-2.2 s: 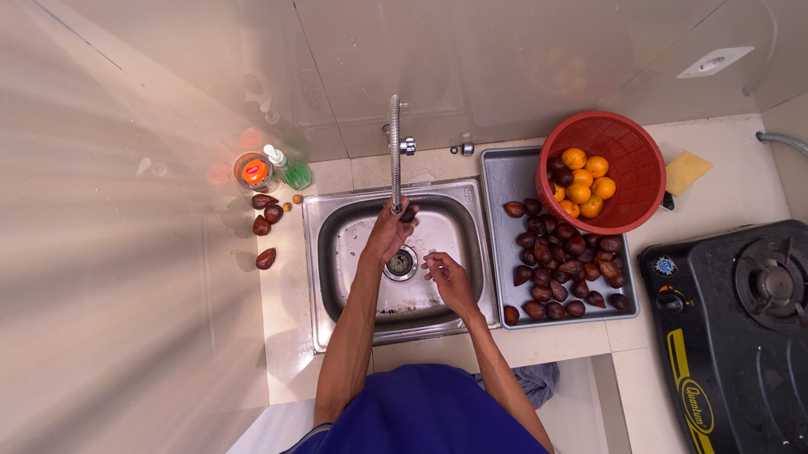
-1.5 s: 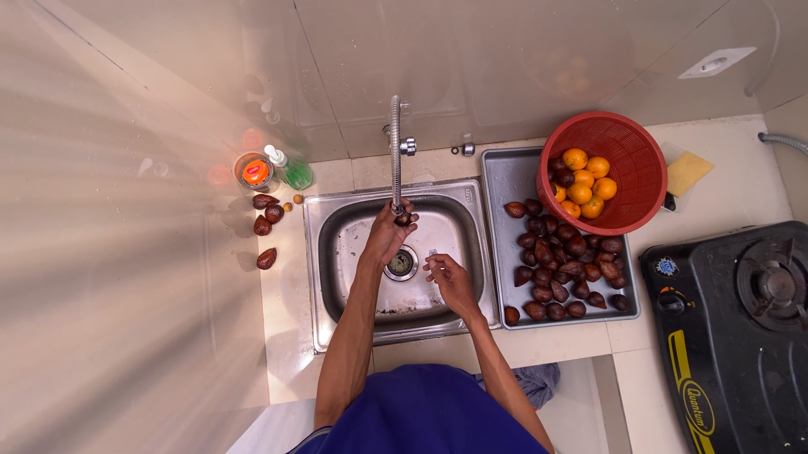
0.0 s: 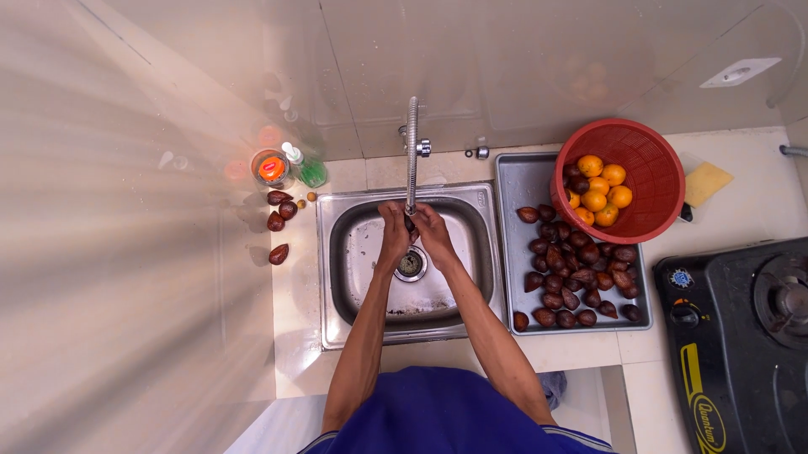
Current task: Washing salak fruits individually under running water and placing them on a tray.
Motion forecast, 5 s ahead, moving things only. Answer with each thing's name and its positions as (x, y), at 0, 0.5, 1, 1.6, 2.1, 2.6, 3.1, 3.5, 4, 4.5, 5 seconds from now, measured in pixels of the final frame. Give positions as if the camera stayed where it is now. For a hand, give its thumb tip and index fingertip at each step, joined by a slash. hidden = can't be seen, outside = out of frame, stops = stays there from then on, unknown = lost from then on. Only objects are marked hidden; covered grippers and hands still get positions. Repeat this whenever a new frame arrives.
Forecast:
dark salak with a chipped end: (410, 224) (415, 222) (408, 225) (416, 221) (411, 225) (414, 227) (456, 228) (464, 244) (464, 261) stops
left hand: (392, 204)/(404, 204) (404, 216)/(393, 202) (386, 217)/(392, 211) (390, 225)/(385, 215) (414, 227)/(390, 211) (406, 224)/(387, 213) (392, 250)/(389, 242) (392, 255)/(389, 247) (393, 256)/(392, 248) (394, 258)/(394, 249) (398, 261)/(395, 246)
right hand: (417, 208)/(413, 197) (415, 207)/(411, 196) (412, 203)/(403, 199) (412, 201)/(403, 203) (414, 203)/(404, 201) (409, 213)/(398, 198) (455, 226)/(454, 209) (471, 276)/(460, 219) (459, 296)/(452, 240) (459, 295)/(449, 242) (460, 311)/(448, 237)

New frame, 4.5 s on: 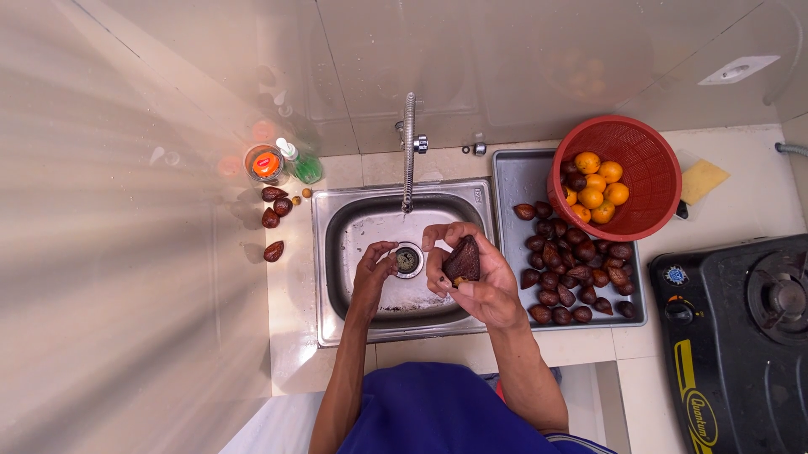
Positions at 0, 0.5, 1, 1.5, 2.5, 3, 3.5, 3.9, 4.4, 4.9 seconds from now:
dark salak with a chipped end: (462, 261) (463, 263) (404, 275) (315, 245) (289, 237) stops
reddish-brown salak: (524, 211) (524, 211) (524, 211) (524, 211) (532, 210) (513, 217) (412, 223) (407, 221) stops
left hand: (392, 255)/(391, 246) (396, 259)/(393, 243) (406, 282)/(395, 263) (327, 251)/(315, 246) (381, 295)/(369, 278) (384, 304)/(380, 292) (379, 302)/(373, 290) (382, 299)/(375, 295) (385, 300)/(377, 306) (385, 304)/(378, 309)
right hand: (459, 296)/(450, 242) (461, 312)/(448, 237) (402, 250)/(406, 242) (396, 266)/(395, 260) (525, 223)/(529, 200) (506, 218)/(509, 205) (411, 208)/(407, 209) (406, 202)/(395, 209) (407, 199)/(398, 202) (403, 204)/(397, 201)

